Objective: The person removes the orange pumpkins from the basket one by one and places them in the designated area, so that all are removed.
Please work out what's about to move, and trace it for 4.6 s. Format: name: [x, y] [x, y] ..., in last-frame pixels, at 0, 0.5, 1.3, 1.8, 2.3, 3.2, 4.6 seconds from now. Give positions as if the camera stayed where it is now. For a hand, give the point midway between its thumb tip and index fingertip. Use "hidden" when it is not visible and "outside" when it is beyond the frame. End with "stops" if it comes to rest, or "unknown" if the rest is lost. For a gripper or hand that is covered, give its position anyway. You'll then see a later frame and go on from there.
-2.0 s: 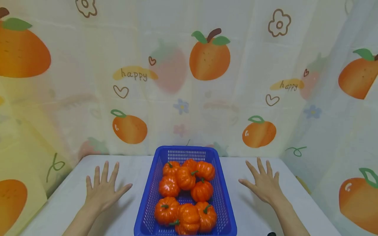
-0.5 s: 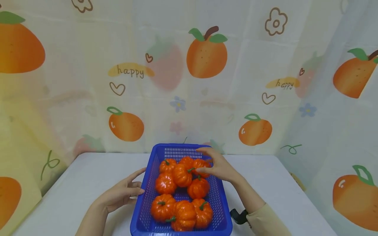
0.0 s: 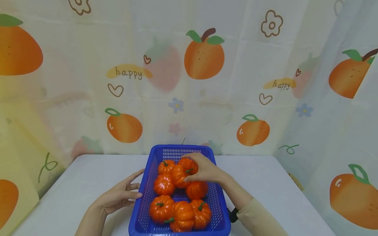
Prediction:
small orange pumpkin: [180, 176] [180, 174] [184, 165] [194, 153] [214, 143] [231, 153] [230, 160]
right hand: [179, 168] [177, 174] [179, 165] [189, 153] [211, 140] [228, 150] [231, 157]

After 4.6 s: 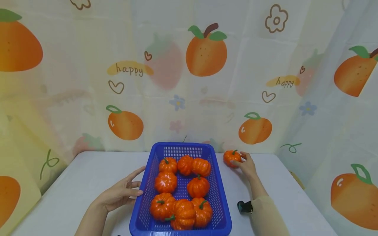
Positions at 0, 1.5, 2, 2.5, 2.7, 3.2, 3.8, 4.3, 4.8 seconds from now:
small orange pumpkin: [201, 167] [201, 167] [201, 167] [200, 166] [200, 165] [202, 156] [212, 148] [234, 142] [254, 145]
right hand: [233, 156] [206, 146] [192, 158] [193, 165] [193, 165] [199, 149] [210, 143] [232, 139] [252, 141]

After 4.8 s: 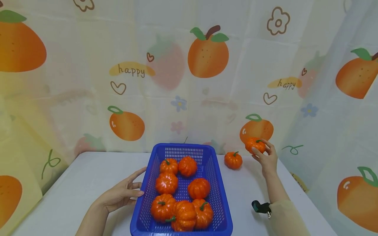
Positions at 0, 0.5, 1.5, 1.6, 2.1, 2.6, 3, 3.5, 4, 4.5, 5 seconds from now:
small orange pumpkin: [255, 146] [258, 152] [254, 160] stops
right hand: [253, 143] [257, 149] [255, 159] [255, 159] [259, 157] [260, 145] [244, 140] [218, 153] [192, 180] [178, 199] [177, 212]

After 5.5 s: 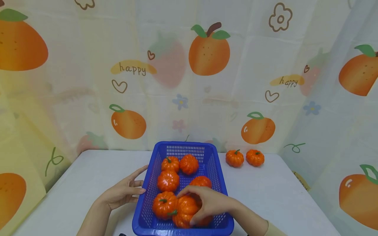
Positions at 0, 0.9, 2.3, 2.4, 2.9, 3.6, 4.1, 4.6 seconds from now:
small orange pumpkin: [185, 211] [197, 179] [272, 143] [275, 145] [281, 161] [278, 162] [276, 159] [276, 160]
right hand: [180, 208] [195, 173] [272, 141] [275, 143] [282, 158] [278, 162] [278, 161] [283, 155]

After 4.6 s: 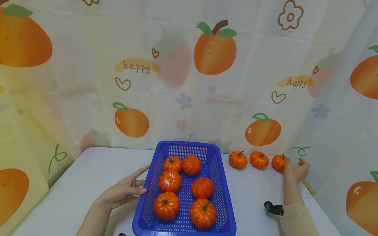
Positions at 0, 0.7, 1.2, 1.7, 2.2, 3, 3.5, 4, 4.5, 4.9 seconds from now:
small orange pumpkin: [203, 214] [203, 214] [203, 214] [203, 214] [203, 214] [201, 218] [199, 215] [200, 201] [205, 184] [212, 171]
right hand: [289, 158] [247, 138] [219, 151] [199, 184] [193, 208] [196, 219] [192, 214] [195, 197] [202, 180] [210, 167]

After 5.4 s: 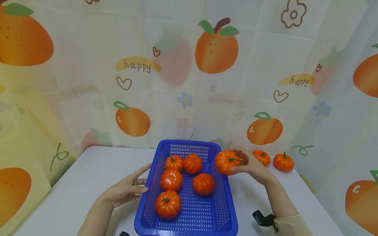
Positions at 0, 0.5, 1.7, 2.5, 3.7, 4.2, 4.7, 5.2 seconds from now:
small orange pumpkin: [227, 163] [240, 162] [245, 179] stops
right hand: [226, 159] [239, 158] [244, 174] [245, 172] [231, 153] [210, 158] [192, 171] [189, 181]

